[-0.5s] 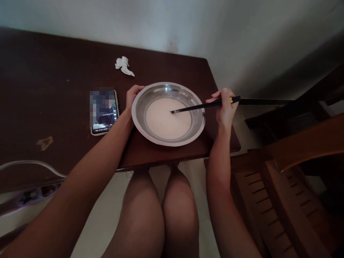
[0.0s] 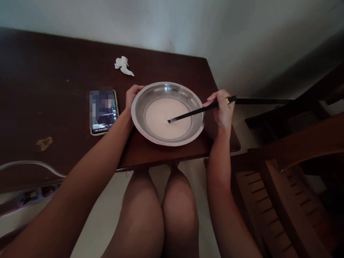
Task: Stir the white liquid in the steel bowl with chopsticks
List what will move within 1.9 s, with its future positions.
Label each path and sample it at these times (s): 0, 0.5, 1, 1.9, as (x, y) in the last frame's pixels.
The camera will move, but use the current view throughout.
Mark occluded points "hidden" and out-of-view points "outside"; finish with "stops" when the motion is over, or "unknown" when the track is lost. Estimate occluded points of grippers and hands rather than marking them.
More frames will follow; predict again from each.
pair of black chopsticks: (202, 110) (196, 106) (202, 103) (201, 109)

